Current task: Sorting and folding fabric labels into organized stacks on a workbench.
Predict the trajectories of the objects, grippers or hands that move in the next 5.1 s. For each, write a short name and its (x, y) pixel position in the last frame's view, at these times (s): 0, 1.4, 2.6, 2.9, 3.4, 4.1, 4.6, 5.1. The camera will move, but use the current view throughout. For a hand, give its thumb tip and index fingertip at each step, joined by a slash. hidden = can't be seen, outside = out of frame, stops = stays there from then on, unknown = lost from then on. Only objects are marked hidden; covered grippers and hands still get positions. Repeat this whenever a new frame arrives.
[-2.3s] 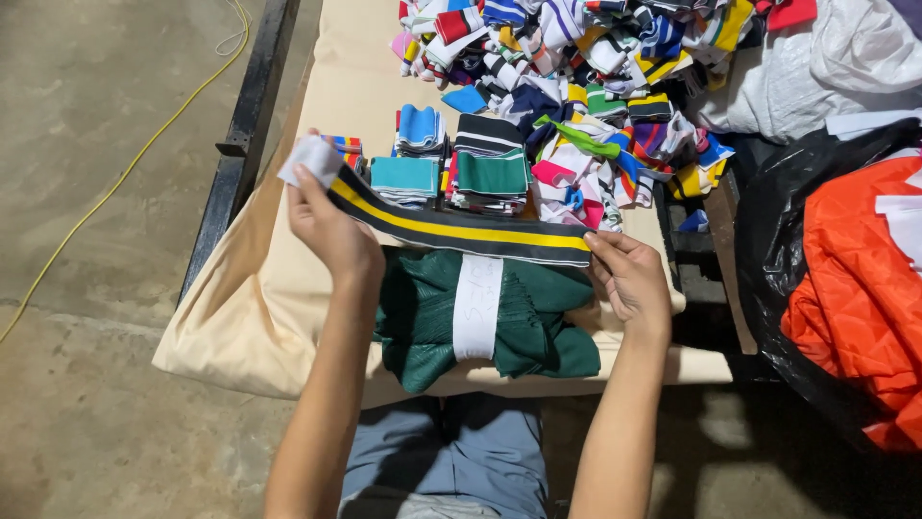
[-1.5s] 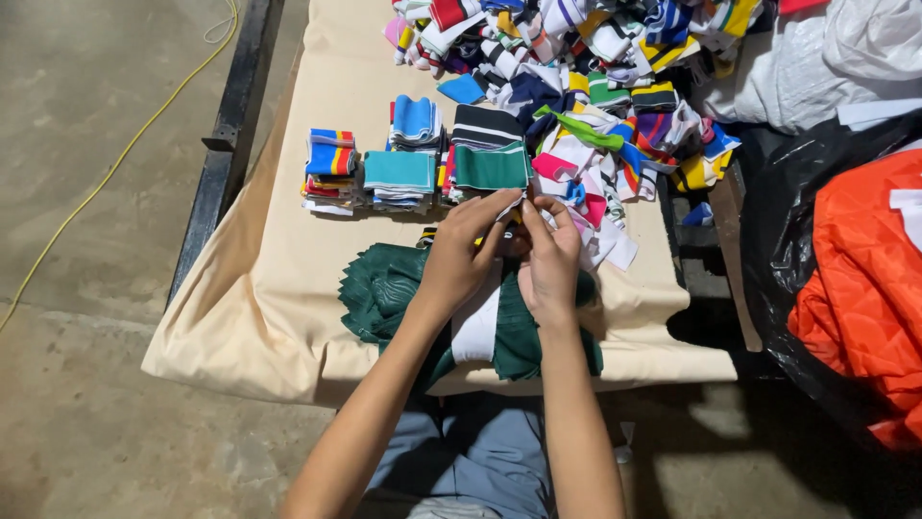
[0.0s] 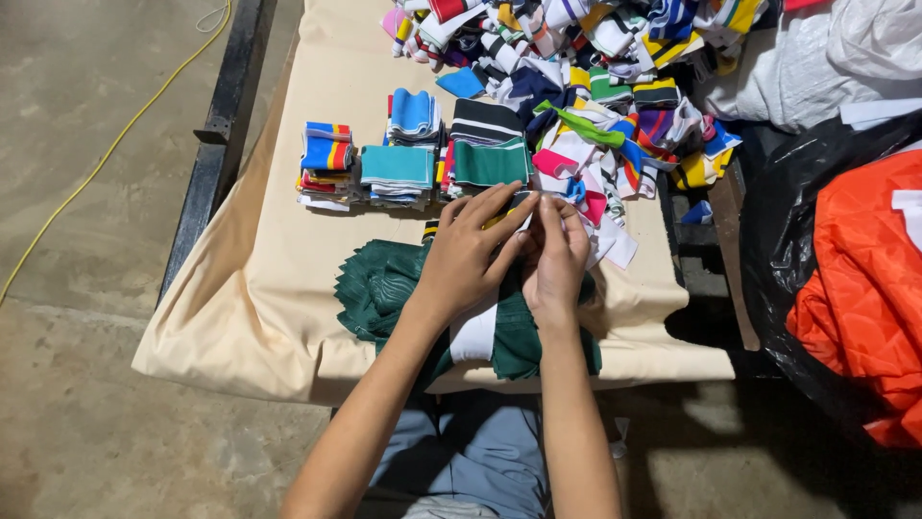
black fabric strip with yellow stripe: (501, 221) (520, 191) (482, 237) (479, 236) (468, 245) (487, 220) (504, 148) (496, 160)
left hand: (523, 237)/(539, 198) (533, 230)/(562, 244) (489, 215)/(518, 202) (481, 206)/(512, 196) (465, 212)/(489, 194) (446, 220)/(471, 220) (479, 145)/(468, 137) (465, 155)/(453, 143)
right hand: (549, 202)/(549, 204) (552, 117)/(533, 90) (495, 268)/(490, 265) (504, 263)/(494, 267) (496, 272)/(479, 265) (526, 214)/(534, 194) (536, 158)/(545, 148) (527, 176)/(533, 164)

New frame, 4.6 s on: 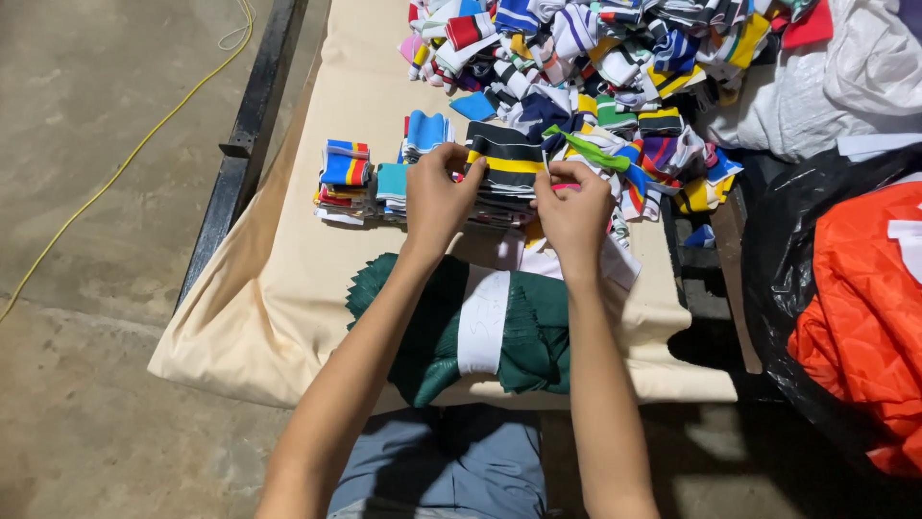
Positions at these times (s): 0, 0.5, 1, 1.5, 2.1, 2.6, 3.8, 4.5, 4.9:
pink and white fabric strip: hidden hidden hidden hidden hidden hidden (589, 256) (595, 249) (601, 226)
left hand: (484, 161)/(473, 153) (470, 170)/(459, 158) (473, 201)/(487, 180) (548, 210)/(548, 201) (546, 237)/(542, 237) (558, 253)/(547, 256) (575, 240)/(568, 252) (576, 262)/(578, 231) (588, 251)/(582, 247)
right hand: (538, 175)/(546, 165) (529, 192)/(535, 180) (506, 211)/(502, 186) (542, 239)/(555, 198) (569, 217)/(600, 190) (599, 219)/(606, 199) (615, 149)/(625, 141) (582, 249)/(604, 229) (623, 211)/(629, 197)

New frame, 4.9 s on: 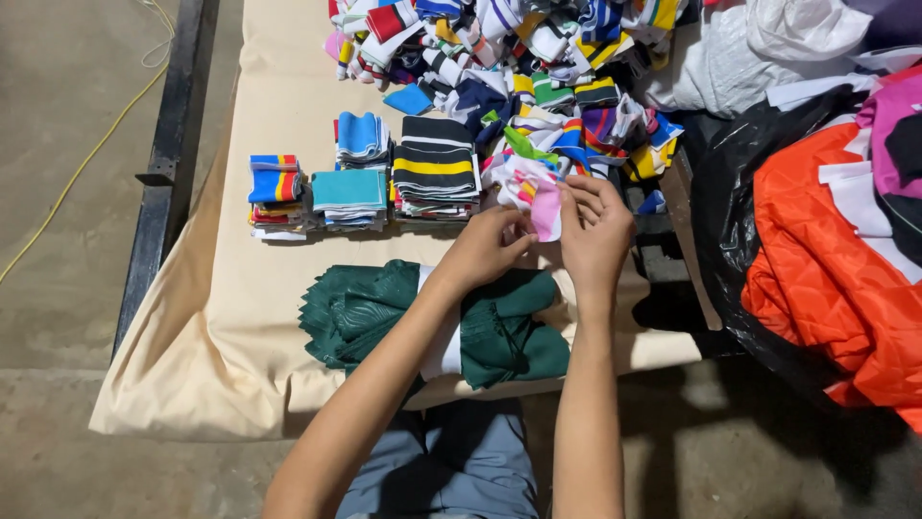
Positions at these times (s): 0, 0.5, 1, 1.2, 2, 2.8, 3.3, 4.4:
pink and white fabric strip: (545, 211) (532, 200) (533, 213) (528, 214) (527, 218) (567, 215) (584, 163) (506, 241)
left hand: (537, 236)/(532, 232) (532, 212)/(531, 220) (525, 207)/(529, 216) (520, 201)/(522, 200) (517, 219)/(518, 180) (529, 230)/(522, 224) (537, 244)/(533, 230) (512, 193)/(511, 197)
right hand: (564, 192)/(568, 177) (554, 194)/(546, 199) (554, 199)/(553, 195) (534, 202)/(564, 185) (550, 205)/(534, 231) (608, 200)/(596, 203) (648, 123)/(625, 128) (515, 230)/(515, 239)

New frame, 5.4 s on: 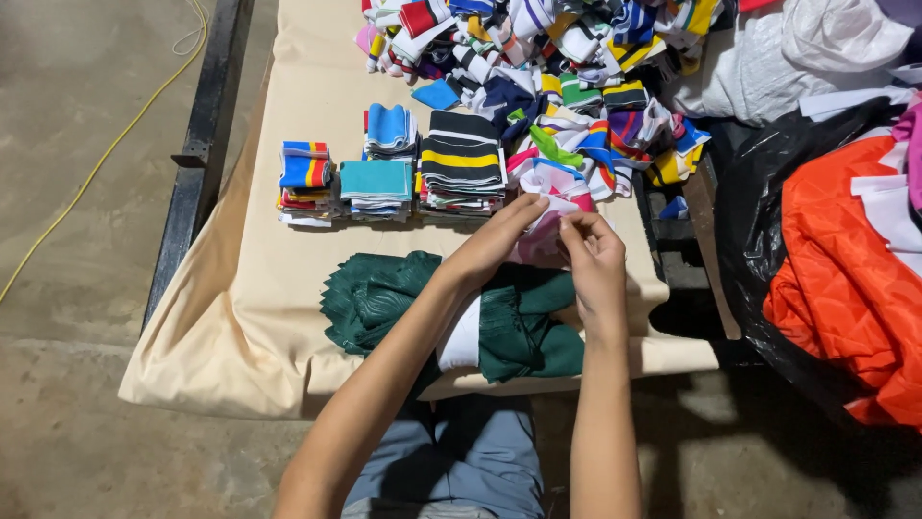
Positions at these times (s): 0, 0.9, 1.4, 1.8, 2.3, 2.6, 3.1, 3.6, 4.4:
pink and white fabric strip: (542, 235) (535, 215) (533, 233) (522, 228) (534, 236) (538, 236) (533, 212) (452, 195) (486, 226)
left hand: (558, 196)/(557, 193) (530, 200)/(506, 141) (516, 183)/(543, 165) (517, 182)/(552, 175) (536, 238)/(565, 180) (538, 221)/(564, 180) (538, 187)/(562, 159) (359, 124)/(357, 104) (407, 184)/(402, 158)
right hand: (560, 220)/(560, 220) (553, 261)/(554, 248) (555, 223)/(559, 218) (528, 215)/(544, 200) (550, 213)/(560, 215) (551, 211)/(559, 215) (522, 225)/(550, 204) (544, 223)/(547, 227) (562, 207)/(583, 198)

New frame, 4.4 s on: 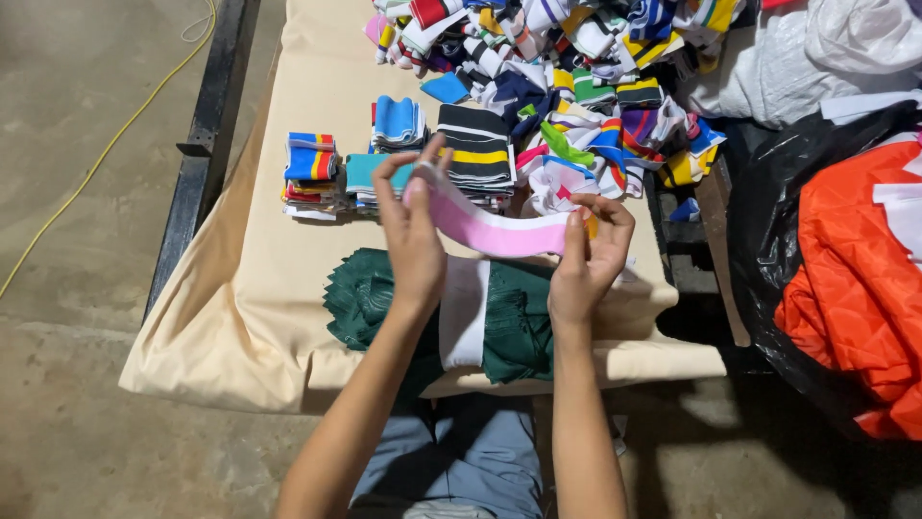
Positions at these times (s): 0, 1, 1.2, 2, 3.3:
pink and white fabric strip: (497, 231) (525, 227) (524, 228) (489, 215) (526, 220)
left hand: (418, 185)/(414, 158) (515, 239)/(540, 194) (506, 251)/(542, 192) (468, 199)/(486, 161) (508, 243)/(539, 185)
right hand: (576, 213)/(599, 204) (530, 236)/(554, 216) (528, 230)/(563, 213) (510, 227)/(515, 194) (533, 219)/(520, 239)

